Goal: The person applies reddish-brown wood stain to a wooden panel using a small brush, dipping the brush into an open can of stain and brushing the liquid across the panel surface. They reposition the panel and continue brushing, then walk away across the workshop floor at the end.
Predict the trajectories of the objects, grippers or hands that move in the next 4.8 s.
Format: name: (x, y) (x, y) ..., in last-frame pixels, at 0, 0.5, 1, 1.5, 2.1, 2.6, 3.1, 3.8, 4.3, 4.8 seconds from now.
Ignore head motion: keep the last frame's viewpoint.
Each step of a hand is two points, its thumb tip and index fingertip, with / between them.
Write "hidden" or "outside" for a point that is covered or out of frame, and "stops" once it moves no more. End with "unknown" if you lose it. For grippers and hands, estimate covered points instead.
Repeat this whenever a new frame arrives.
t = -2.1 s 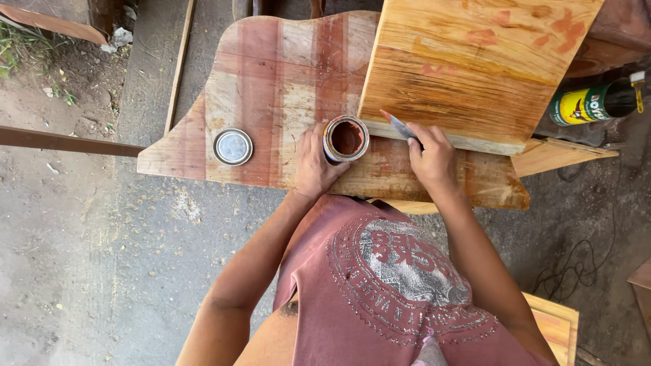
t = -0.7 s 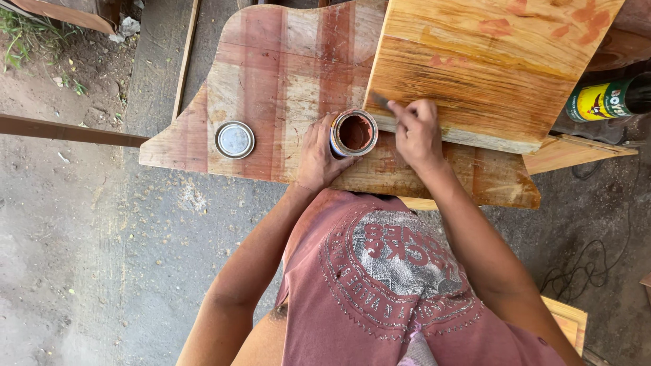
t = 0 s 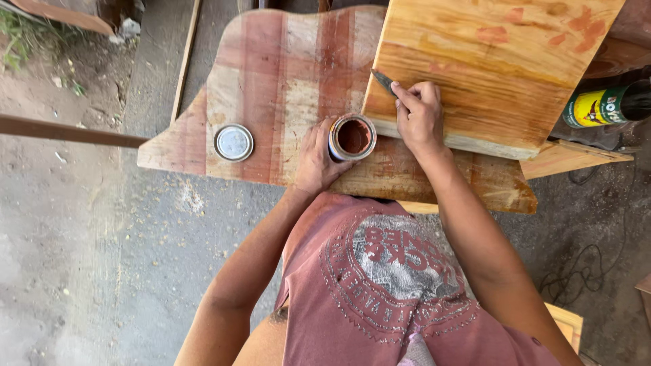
small knife-like applicator: (388, 84) (399, 80) (399, 87) (386, 82) (398, 63) (409, 37) (407, 44) (408, 42) (401, 45) (417, 35)
right hand: (399, 100)/(394, 86) (401, 100)/(398, 90) (401, 96)/(398, 86) (403, 88)/(398, 78) (410, 70)/(404, 62) (417, 55)/(413, 41) (415, 61)/(409, 46) (413, 62)/(411, 48) (409, 59)/(406, 45) (422, 54)/(418, 37)

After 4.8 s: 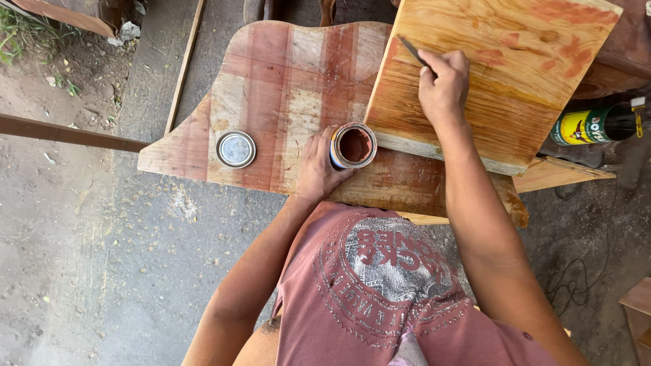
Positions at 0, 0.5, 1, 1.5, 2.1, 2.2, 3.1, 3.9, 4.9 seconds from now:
small open can of reddish-brown stain: (353, 146) (353, 146) (354, 145) (355, 146) (353, 160) stops
small knife-like applicator: (415, 53) (399, 69) (411, 35) (402, 70) (368, 161) (371, 162) (404, 175) (407, 175) (454, 186)
left hand: (356, 168)/(335, 126) (356, 168)/(335, 126) (356, 167)/(335, 125) (356, 169)/(336, 125) (355, 178)/(344, 137) (356, 181)/(353, 143) (355, 186)/(337, 137) (356, 184)/(340, 138) (359, 179)/(341, 141)
right hand: (420, 71)/(416, 55) (409, 77)/(404, 66) (419, 54)/(416, 37) (411, 79)/(405, 69) (380, 169)/(380, 161) (369, 172)/(370, 165) (420, 186)/(421, 177) (421, 187)/(423, 177) (465, 201)/(466, 192)

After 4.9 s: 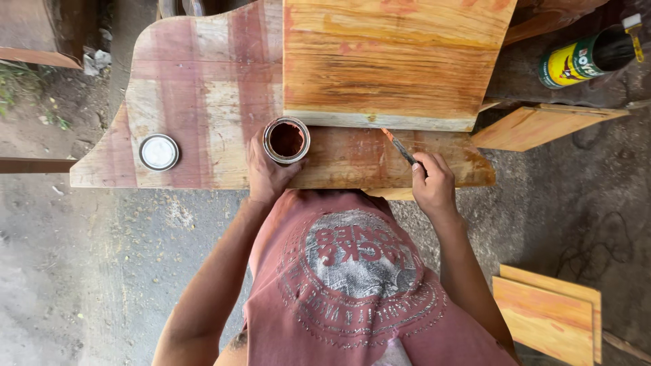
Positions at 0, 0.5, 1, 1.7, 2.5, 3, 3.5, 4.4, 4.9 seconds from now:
small open can of reddish-brown stain: (286, 140) (277, 145) (324, 143) (340, 111) (341, 118) (351, 117) (350, 118) (356, 117) (355, 116)
small knife-like applicator: (403, 151) (432, 138) (461, 105) (468, 59) (426, 46) (453, 48) (422, 42) (478, 46) (451, 51)
left hand: (303, 161)/(272, 125) (305, 160)/(264, 135) (344, 160)/(309, 128) (353, 128)/(326, 80) (351, 132)/(330, 93) (355, 130)/(345, 91) (359, 132)/(346, 91) stops
right hand: (417, 165)/(416, 155) (441, 150)/(442, 140) (467, 120)/(470, 110) (469, 83)/(474, 68) (428, 78)/(433, 59) (437, 69)/(449, 50) (421, 66)/(430, 46) (463, 68)/(466, 51) (442, 76)/(448, 58)

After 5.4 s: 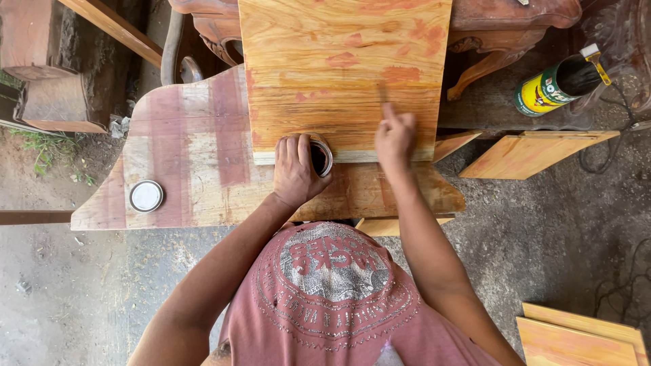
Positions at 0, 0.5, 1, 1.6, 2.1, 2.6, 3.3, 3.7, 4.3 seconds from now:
small open can of reddish-brown stain: (318, 156) (320, 156) (320, 156) (317, 156) (312, 156) (317, 186) (290, 188) (290, 182) (288, 180)
small knife-like applicator: (384, 97) (390, 82) (363, 84) (424, 96) (423, 102) (352, 192) (392, 167) (398, 142) (370, 141)
left hand: (328, 171)/(308, 134) (330, 171)/(309, 132) (329, 175)/(309, 135) (325, 171)/(306, 134) (322, 181)/(300, 132) (316, 207)/(308, 163) (297, 206)/(272, 170) (303, 204)/(281, 167) (302, 200)/(281, 167)
right hand: (386, 118)/(388, 102) (385, 96)/(387, 82) (364, 102)/(363, 87) (423, 114)/(432, 98) (422, 122)/(422, 108) (376, 197)/(372, 189) (402, 180)/(401, 177) (404, 163)/(403, 148) (374, 159)/(374, 142)

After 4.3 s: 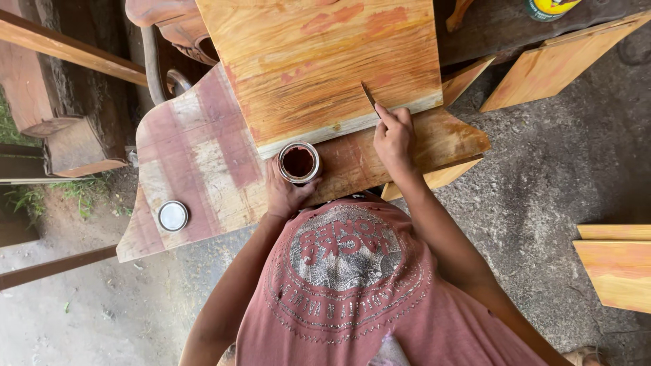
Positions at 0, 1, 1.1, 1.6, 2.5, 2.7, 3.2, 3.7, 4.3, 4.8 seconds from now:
small knife-like applicator: (371, 100) (397, 83) (372, 90) (335, 116) (354, 98) (375, 93) (387, 76) (417, 69) (402, 143) (383, 98)
right hand: (380, 117)/(376, 99) (392, 110)/(394, 91) (374, 121)/(375, 101) (351, 129)/(347, 113) (357, 128)/(354, 107) (375, 118)/(372, 101) (391, 101)/(390, 83) (417, 93)/(415, 71) (415, 146)/(398, 136) (393, 90)/(376, 107)

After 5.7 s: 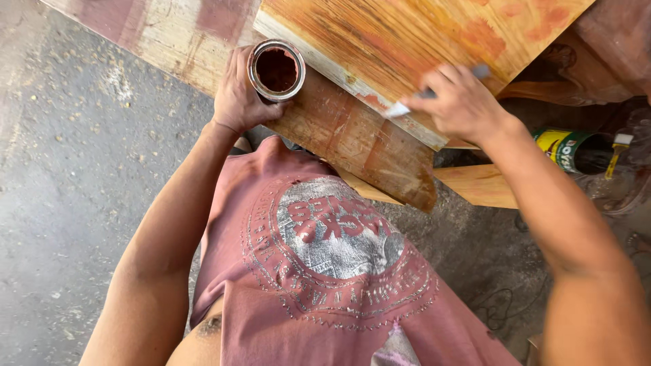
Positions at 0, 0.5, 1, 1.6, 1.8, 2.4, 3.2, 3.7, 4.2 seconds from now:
small open can of reddish-brown stain: (276, 70) (278, 65) (318, 69) (279, 71) (279, 77) (284, 74) (277, 74) stops
small knife-like applicator: (419, 97) (440, 105) (337, 68) (391, 72) (387, 79) (359, 51) (382, 67) (429, 101) (436, 101)
left hand: (284, 99)/(267, 46) (285, 96)/(264, 41) (317, 96)/(301, 36) (294, 95)/(259, 52) (301, 104)/(253, 47) (303, 100)/(266, 45) (299, 99)/(259, 46) stops
right hand: (432, 101)/(407, 107) (454, 107)/(436, 103) (360, 74)/(353, 59) (418, 78)/(413, 71) (410, 86)/(396, 78) (379, 44)/(356, 55) (401, 60)/(379, 72) (447, 101)/(424, 105) (452, 101)/(429, 108)

